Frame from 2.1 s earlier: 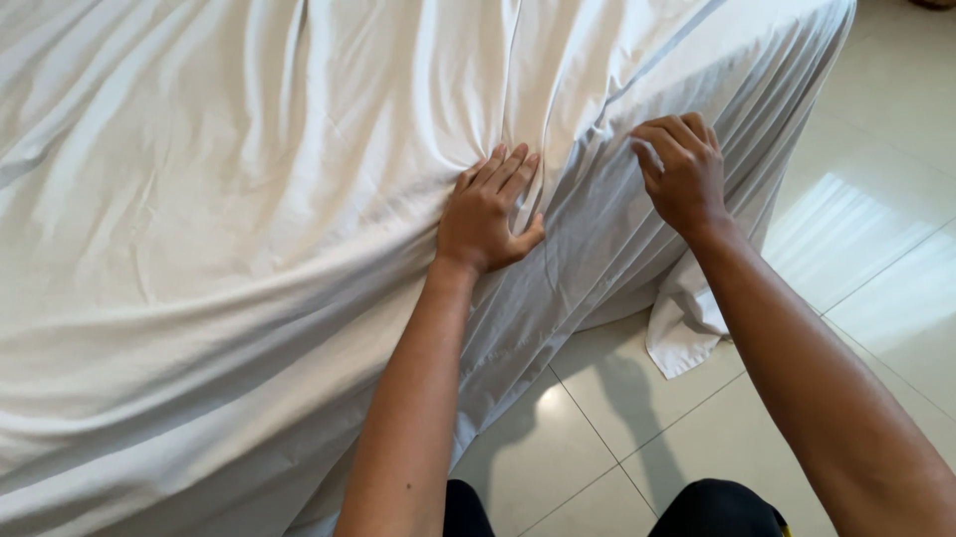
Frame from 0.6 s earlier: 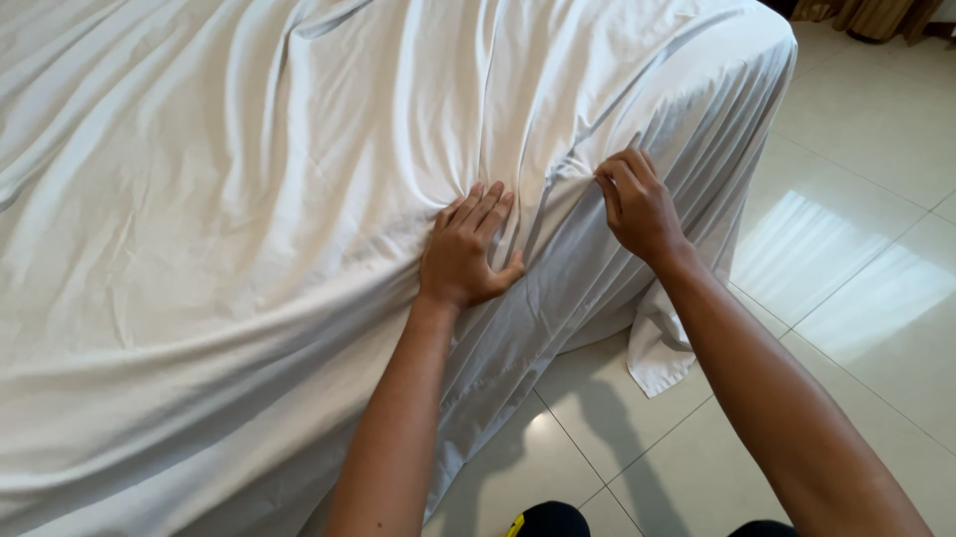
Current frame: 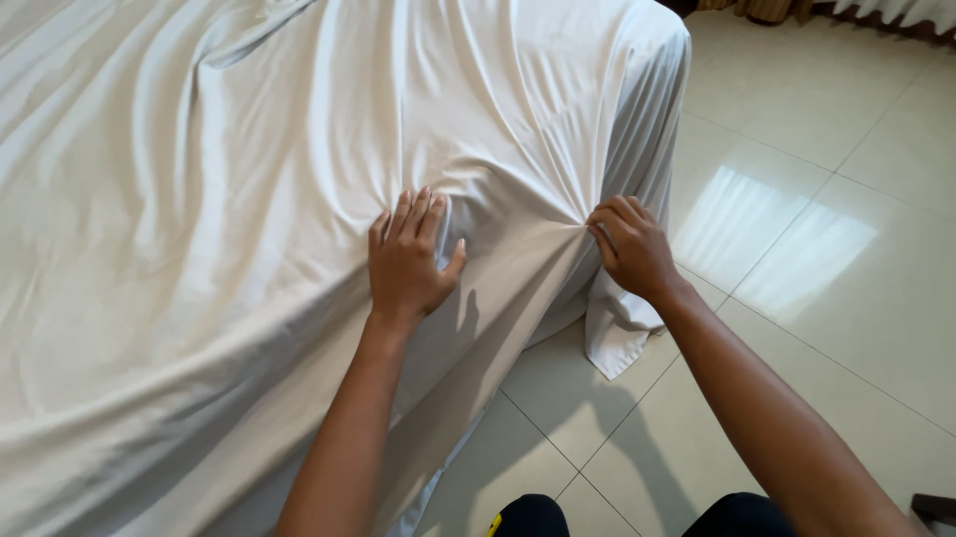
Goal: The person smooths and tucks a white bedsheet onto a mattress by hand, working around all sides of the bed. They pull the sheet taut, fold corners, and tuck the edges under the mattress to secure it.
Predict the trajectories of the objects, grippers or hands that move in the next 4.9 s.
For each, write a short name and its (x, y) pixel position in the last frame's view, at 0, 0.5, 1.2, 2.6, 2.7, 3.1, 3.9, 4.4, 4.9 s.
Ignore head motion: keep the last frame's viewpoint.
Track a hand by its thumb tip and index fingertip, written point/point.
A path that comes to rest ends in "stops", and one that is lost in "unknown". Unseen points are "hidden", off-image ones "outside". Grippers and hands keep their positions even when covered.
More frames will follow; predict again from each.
white bedsheet: (276, 224) (382, 136) (382, 136) (382, 136) (382, 136) (460, 33) (468, 29) (468, 36) (479, 29)
left hand: (457, 246)/(441, 196) (589, 173)/(581, 114) (635, 116)/(613, 61) (642, 96)/(628, 43) (646, 96)/(632, 42) (665, 62)/(656, 38) (651, 49)/(648, 40) (720, 78)/(719, 74) (671, 56)/(663, 38)
right hand: (593, 227)/(595, 225) (647, 193)/(649, 168) (652, 108)/(636, 68) (664, 54)/(663, 48) (668, 51)/(665, 32) (669, 53)/(662, 39) (666, 34)/(662, 35) (735, 60)/(731, 62) (729, 73)/(727, 67)

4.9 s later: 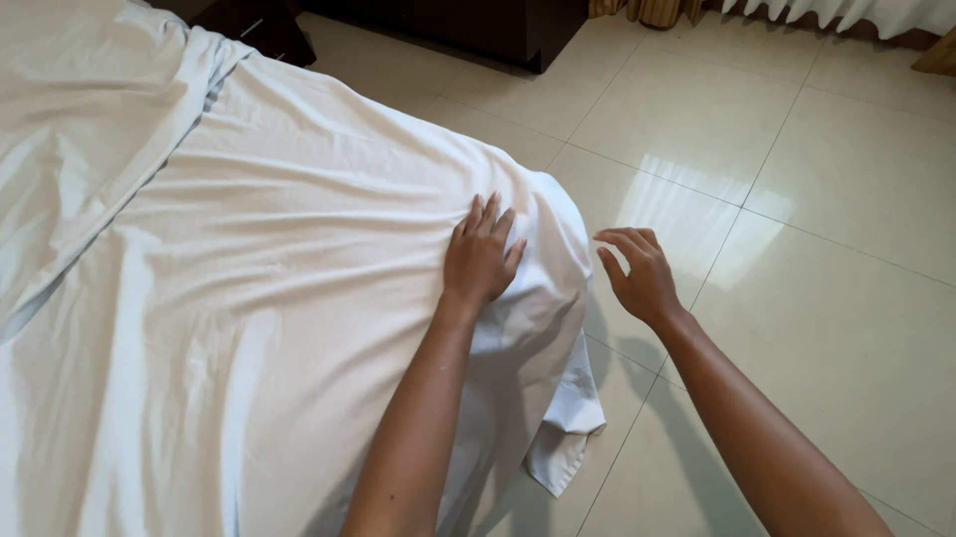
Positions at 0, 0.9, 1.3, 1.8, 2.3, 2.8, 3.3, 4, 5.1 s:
white bedsheet: (246, 268) (235, 250) (241, 246) (238, 248) (235, 248) (240, 248) (233, 249) (234, 251) (245, 266)
left hand: (523, 239)/(512, 210) (519, 254)/(507, 212) (517, 259)/(505, 212) (521, 257)/(509, 210) (522, 259)/(509, 212) (523, 261)/(510, 216) (513, 246)/(509, 207) (516, 250)/(537, 228) (582, 305)/(598, 291)
right hand: (600, 251)/(597, 240) (559, 206)/(559, 208) (541, 214)/(544, 202) (548, 203)/(550, 205) (550, 204)/(554, 206) (560, 199)/(563, 202) (570, 214)/(575, 214) (597, 223)/(601, 225) (617, 294)/(592, 272)

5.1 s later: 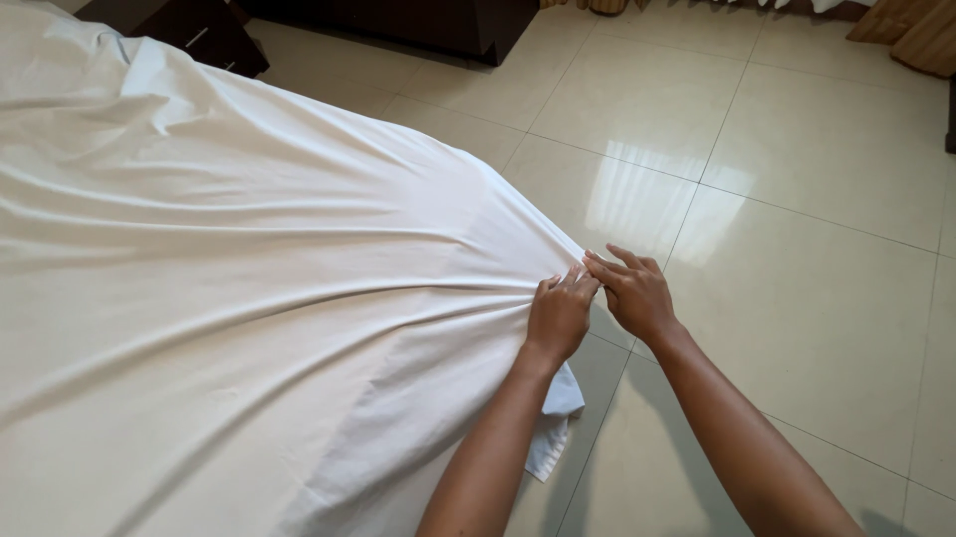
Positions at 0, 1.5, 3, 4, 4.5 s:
white bedsheet: (232, 283) (210, 271) (181, 280) (105, 163) outside
left hand: (578, 295)/(593, 280) (494, 234)/(477, 207) (474, 240)/(447, 213) (450, 216)/(428, 187) (431, 199)/(410, 165)
right hand: (610, 281)/(585, 261) (508, 226)/(510, 192) (477, 229)/(463, 207) (444, 205)/(436, 181) (418, 164)/(405, 135)

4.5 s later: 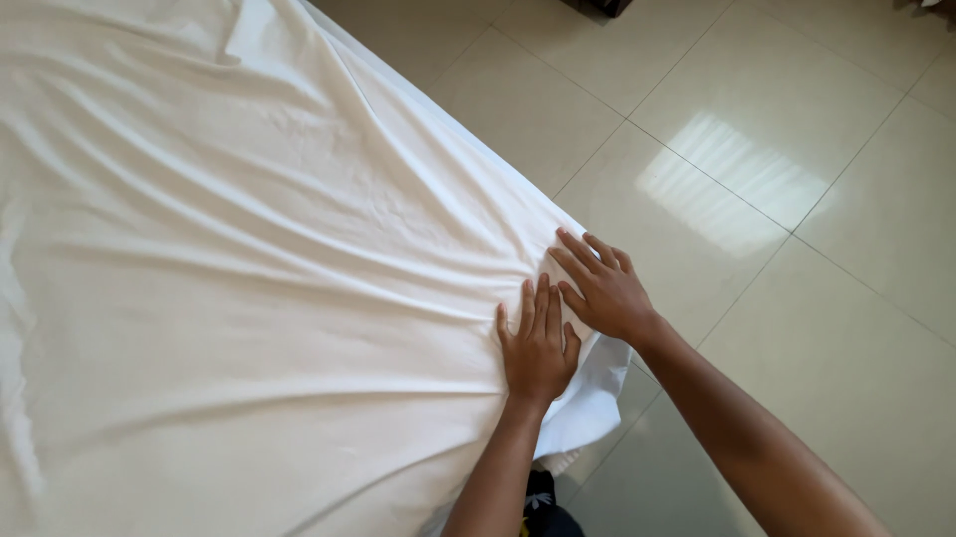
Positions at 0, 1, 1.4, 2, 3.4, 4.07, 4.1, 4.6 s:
white bedsheet: (254, 261) (177, 101) (177, 101) (177, 101) (393, 131) (397, 120) (400, 122) (401, 159)
left hand: (565, 327)/(553, 285) (556, 225)/(529, 203) (618, 189)/(563, 165) (600, 164)/(523, 152) (542, 132)/(533, 130) (575, 129)/(567, 125) (576, 129)/(566, 125) (569, 149)/(553, 148)
right hand: (561, 286)/(555, 250) (611, 146)/(576, 112) (601, 124)/(558, 99) (546, 147)/(505, 115) (549, 121)/(541, 116) (585, 106)/(575, 105) (586, 108)/(575, 107) (578, 120)/(543, 93)

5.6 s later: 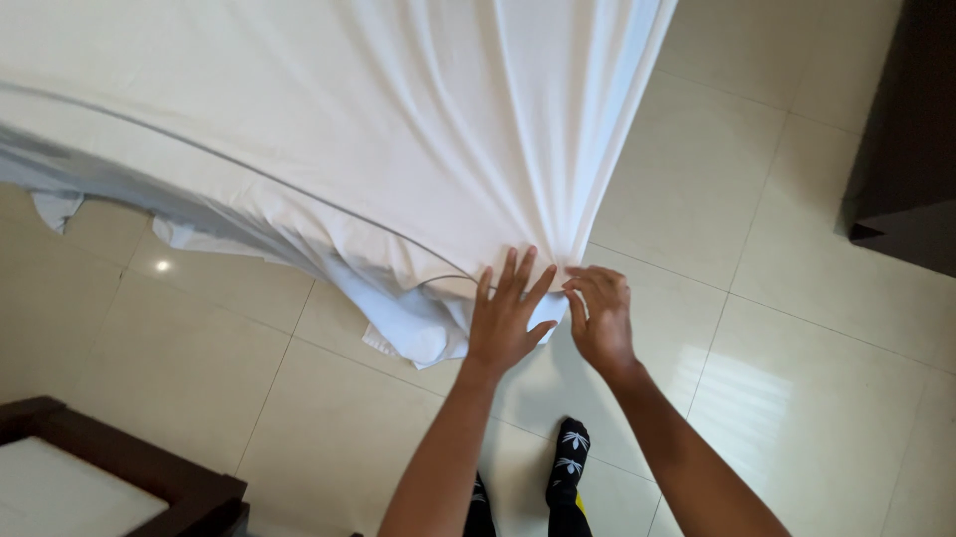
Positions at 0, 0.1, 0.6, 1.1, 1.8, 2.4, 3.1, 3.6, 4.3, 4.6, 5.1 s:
white bedsheet: (366, 134) (364, 133) (362, 130) outside stops
left hand: (550, 323)/(553, 267) (549, 298)/(550, 267) (547, 312)/(553, 300) (557, 337)/(554, 313) (708, 319)/(714, 277) (843, 270)/(858, 214) outside outside outside outside outside
right hand: (572, 291)/(568, 287) (568, 297)/(564, 290) (577, 310)/(575, 305) (658, 330)/(661, 301) outside outside outside outside outside outside outside

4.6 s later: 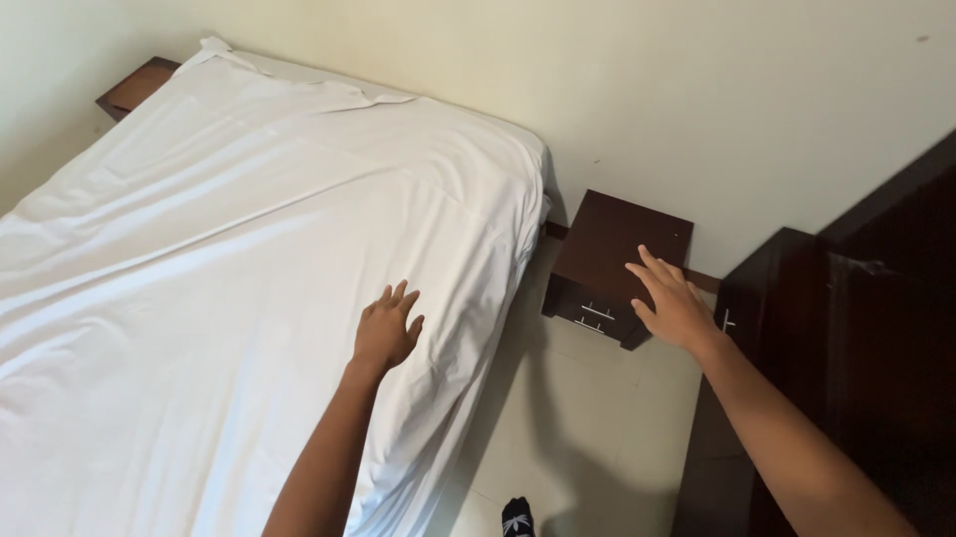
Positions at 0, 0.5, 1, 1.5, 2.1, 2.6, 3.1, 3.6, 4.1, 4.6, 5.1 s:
white bedsheet: (254, 283) (254, 283) (254, 283) (254, 283) (369, 188) (363, 175) (360, 170) (347, 177) (356, 178) stops
left hand: (420, 320)/(415, 293) (449, 253)/(439, 232) (478, 198)/(466, 184) (484, 189)/(475, 179) (483, 181)/(474, 165) (483, 164)/(464, 145) (476, 159)/(474, 140) (484, 180)/(471, 165) (481, 193)/(470, 178) (475, 191)/(471, 181) (482, 182)/(472, 170)
right hand: (634, 301)/(629, 262) (639, 203)/(628, 172) (598, 132)/(584, 112) (536, 146)/(521, 130) (497, 169)/(495, 167) (501, 131)/(493, 129) (502, 165)/(493, 136) (505, 158)/(498, 152) (515, 168)/(508, 153) (506, 166)/(496, 157) (501, 160)/(498, 160)

